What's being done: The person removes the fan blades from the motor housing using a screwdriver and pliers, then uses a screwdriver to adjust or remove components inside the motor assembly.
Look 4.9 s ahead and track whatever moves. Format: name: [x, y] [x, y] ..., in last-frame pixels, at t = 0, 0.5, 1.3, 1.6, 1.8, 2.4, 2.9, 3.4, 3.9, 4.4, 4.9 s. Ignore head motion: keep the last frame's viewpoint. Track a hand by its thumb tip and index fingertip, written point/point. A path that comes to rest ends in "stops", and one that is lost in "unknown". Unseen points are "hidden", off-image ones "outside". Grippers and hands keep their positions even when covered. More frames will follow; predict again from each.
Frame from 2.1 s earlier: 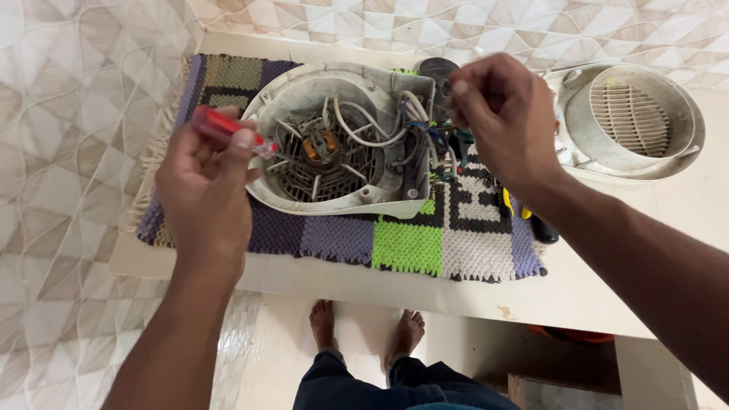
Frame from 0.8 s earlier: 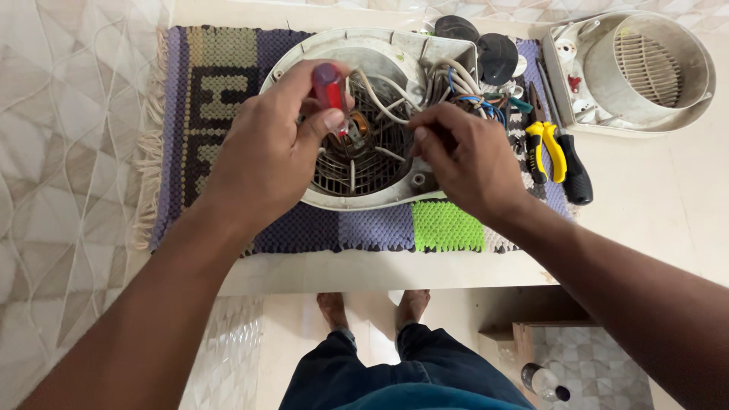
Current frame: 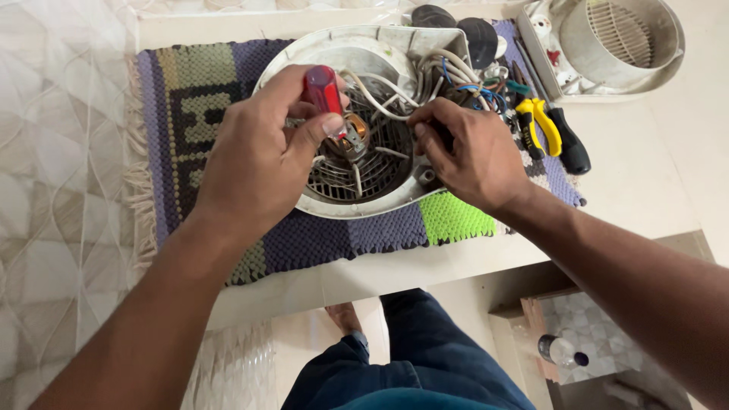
red-handled screwdriver: [333, 118] [336, 116] [354, 113] [368, 95] [362, 102] [366, 122] [356, 122] [360, 116] [351, 113] [366, 107] [363, 114]
left hand: [344, 116]/[333, 81] [351, 120]/[340, 88] [370, 117]/[361, 95] [365, 119]/[355, 98] [372, 112]/[333, 95] [262, 153]/[264, 167] [265, 159]/[266, 161] [265, 157]/[271, 163] [263, 158]/[269, 159] [265, 157]/[270, 158] [263, 158]/[271, 165]
right hand: [420, 130]/[417, 121] [423, 128]/[418, 120] [347, 86]/[371, 82] [336, 95]/[363, 88] [331, 94]/[330, 72] [344, 106]/[359, 89] [357, 95]/[347, 77] [347, 108]/[366, 94] [347, 102]/[348, 82] [381, 83]/[359, 58] [354, 89]/[358, 79]

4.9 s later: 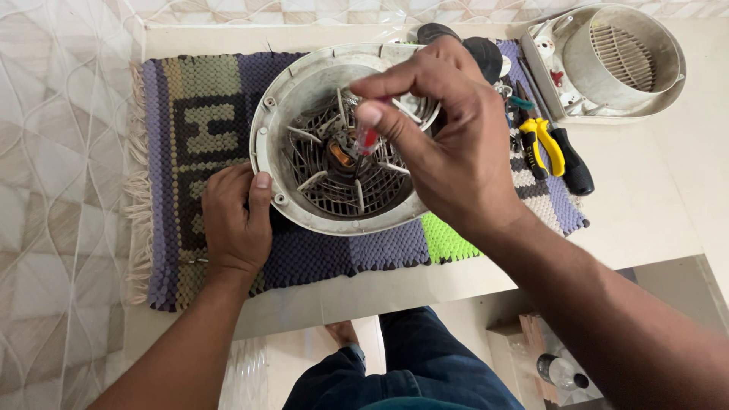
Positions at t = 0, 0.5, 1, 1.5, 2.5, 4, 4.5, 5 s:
red-handled screwdriver: [367, 139] [363, 147] [356, 148] [369, 137] [352, 175] [354, 134] [356, 139] [366, 134]
right hand: [358, 114]/[363, 105] [358, 129]/[361, 120] [356, 141]/[337, 110] [394, 114]/[371, 95] [325, 194]/[334, 166] [338, 108]/[341, 91] [337, 114]/[343, 103] [370, 113]/[356, 92]

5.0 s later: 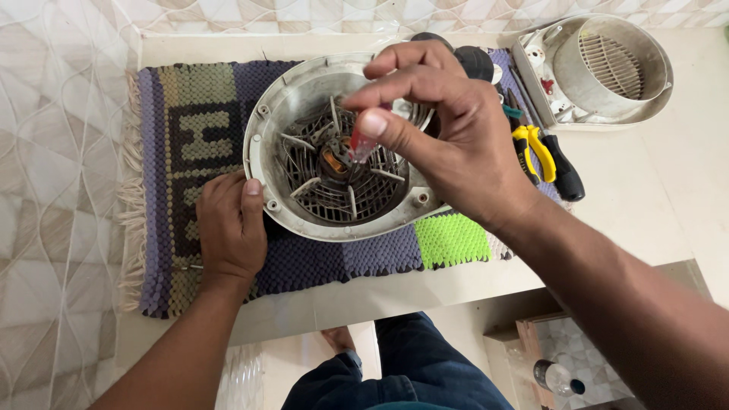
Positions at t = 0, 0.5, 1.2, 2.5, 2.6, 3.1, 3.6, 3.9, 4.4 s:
red-handled screwdriver: [361, 146] [356, 144] [365, 139] [368, 141] [370, 142] [371, 145] [359, 156] [346, 149] [353, 142]
right hand: [365, 126]/[352, 105] [370, 118]/[341, 99] [392, 115]/[368, 100] [380, 127]/[372, 104] [370, 114]/[368, 103] [372, 116]/[373, 110] [355, 140]/[352, 120] [368, 125]/[348, 107] [377, 119]/[362, 103]

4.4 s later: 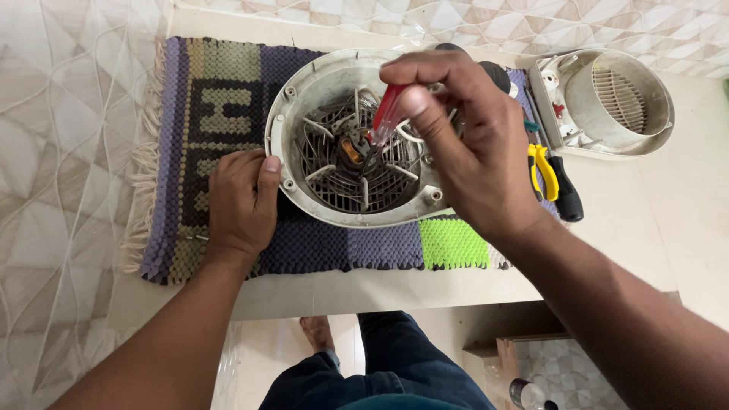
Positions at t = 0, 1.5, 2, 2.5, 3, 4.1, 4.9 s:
red-handled screwdriver: [383, 123] [383, 125] [424, 106] [500, 127] [440, 222] [436, 229] [430, 225]
left hand: [275, 158]/[280, 165] [275, 159]/[281, 170] [294, 161]/[286, 130] [336, 156]/[323, 139] [329, 165]/[325, 139] [341, 171]/[338, 134] [335, 170]/[335, 138]
right hand: [410, 103]/[397, 87] [382, 113]/[373, 76] [453, 76]/[463, 23] [531, 70]/[512, 74] [390, 153]/[382, 157] [382, 173]/[372, 171] [370, 174]/[370, 171]

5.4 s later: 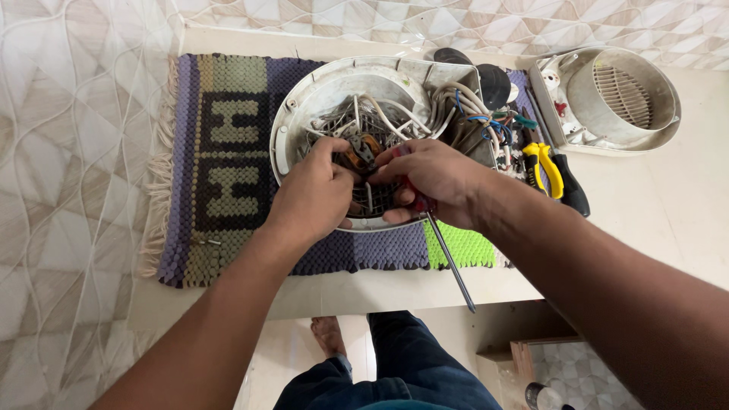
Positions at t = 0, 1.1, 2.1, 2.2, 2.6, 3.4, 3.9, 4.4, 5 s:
red-handled screwdriver: [434, 223] [428, 228] [449, 216] [459, 215] [511, 145] outside [600, 199] [595, 193] [622, 78]
small metal screw: hidden hidden [347, 138] [347, 123] [403, 36] [689, 26] [533, 167] [518, 172] [518, 172]
left hand: [346, 174]/[344, 147] [345, 174]/[347, 148] [362, 144]/[355, 100] [372, 129]/[366, 93] [391, 22]/[398, 11] outside/[717, 5] [481, 193]/[468, 173] [476, 211]/[472, 188] [396, 196]/[387, 167]
right hand: [377, 174]/[374, 169] [374, 177]/[373, 172] [400, 136]/[405, 127] [405, 124]/[408, 115] [461, 35]/outside [723, 30]/[699, 35] [544, 171]/[543, 170] [550, 151]/[559, 165] outside

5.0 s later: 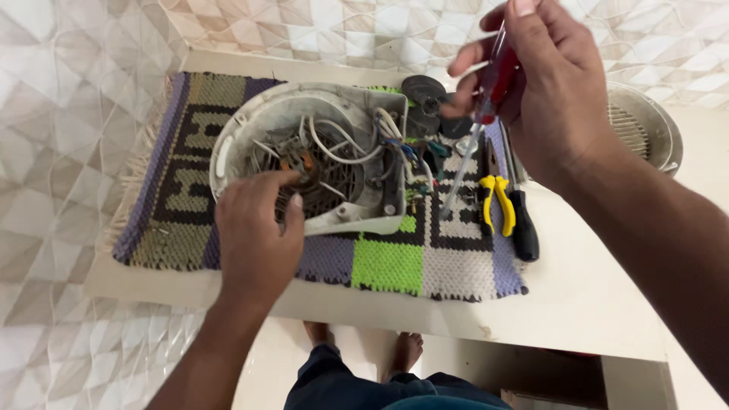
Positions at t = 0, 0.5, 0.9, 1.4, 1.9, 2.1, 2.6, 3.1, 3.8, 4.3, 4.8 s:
red-handled screwdriver: [483, 116] [312, 80] [264, 88] [247, 103] [280, 81] [278, 94] [275, 103] [262, 96] [265, 91] [283, 87] [273, 84]
white fan housing with motor: [312, 159] [333, 161] [332, 169] stops
left hand: [297, 203]/[291, 177] [295, 188]/[276, 153] [289, 184]/[274, 145] [250, 166]/[253, 131] [247, 172]/[245, 129] [247, 172]/[243, 128] [251, 166]/[242, 119] [254, 166]/[248, 123] [278, 152]/[275, 109] [275, 153]/[269, 108] [292, 154]/[271, 109]
right hand: [528, 5]/[495, 32] [323, 14]/[335, 17] [269, 42]/[279, 39] [238, 72]/[255, 67] [291, 50]/[291, 36] [280, 55]/[293, 52] [269, 77]/[291, 67] [250, 81]/[257, 47] [264, 37]/[284, 97] [280, 42]/[295, 49] [277, 45]/[271, 50]

